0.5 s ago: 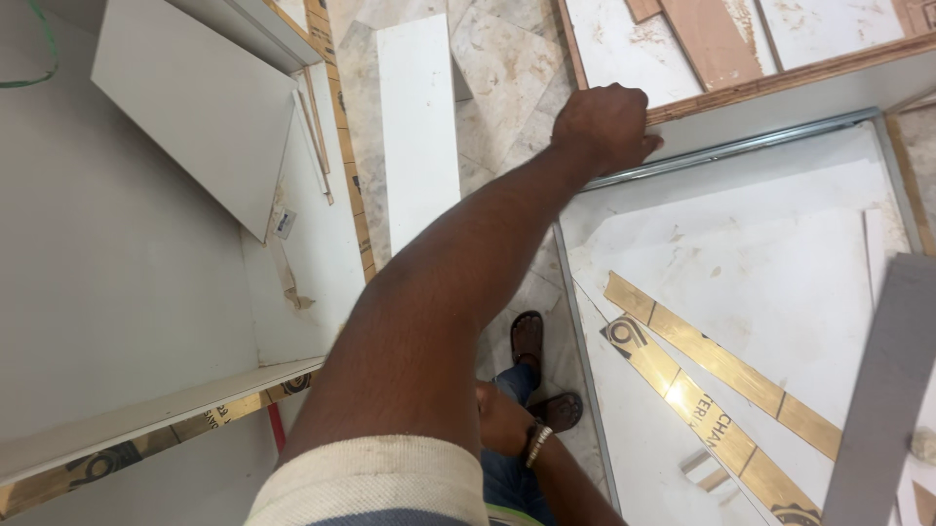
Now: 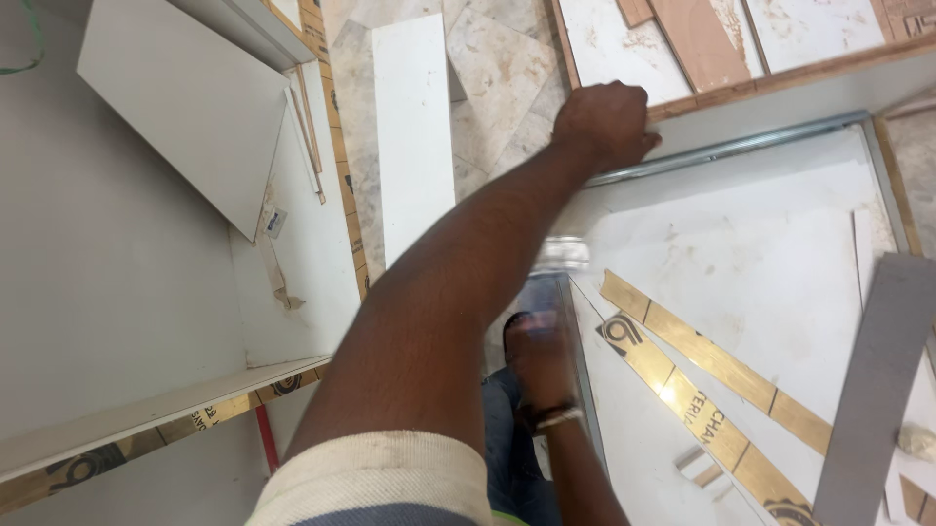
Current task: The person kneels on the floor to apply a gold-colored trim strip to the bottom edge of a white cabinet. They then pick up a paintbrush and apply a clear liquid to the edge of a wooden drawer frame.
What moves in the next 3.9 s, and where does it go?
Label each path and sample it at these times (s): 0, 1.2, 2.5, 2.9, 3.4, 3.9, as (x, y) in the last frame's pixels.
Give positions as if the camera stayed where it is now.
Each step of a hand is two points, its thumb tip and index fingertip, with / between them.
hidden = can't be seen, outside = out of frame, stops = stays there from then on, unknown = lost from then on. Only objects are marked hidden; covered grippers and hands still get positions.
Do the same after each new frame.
blue-handled paintbrush: (560, 256) (784, 272) (680, 330) (694, 336) (705, 422) (698, 431)
metal drawer slide rail: (728, 149) (728, 149) (728, 149) (654, 163) (702, 154) (718, 155)
left hand: (657, 144)/(625, 124) (655, 143)/(622, 130) (483, 196)/(469, 199) (521, 234)/(510, 228) (624, 246)/(585, 206) (617, 257)/(655, 210)
right hand: (530, 328)/(525, 328) (710, 334)/(729, 325) (688, 409)/(700, 388) (705, 420)/(718, 398) (683, 504)/(702, 485) (668, 498)/(680, 486)

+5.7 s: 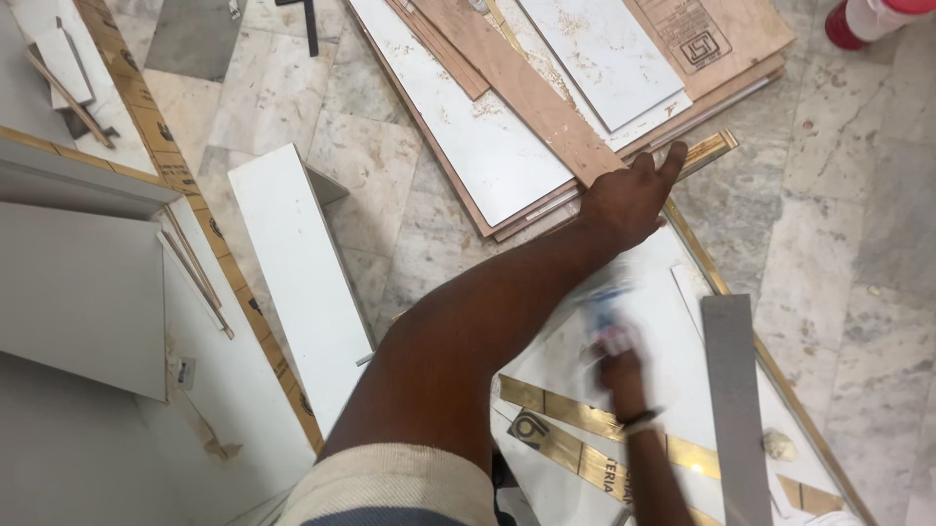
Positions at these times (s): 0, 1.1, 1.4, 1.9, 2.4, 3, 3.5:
blue-handled paintbrush: (600, 285) (538, 359) (718, 308) (540, 349) outside outside outside
left hand: (664, 224)/(679, 141) (664, 224)/(673, 138) (665, 226)/(673, 138) (666, 223)/(676, 135) (619, 236)/(638, 155) outside outside
right hand: (606, 349)/(593, 332) (563, 400)/(562, 367) (648, 364)/(678, 345) (561, 419)/(563, 395) outside outside outside

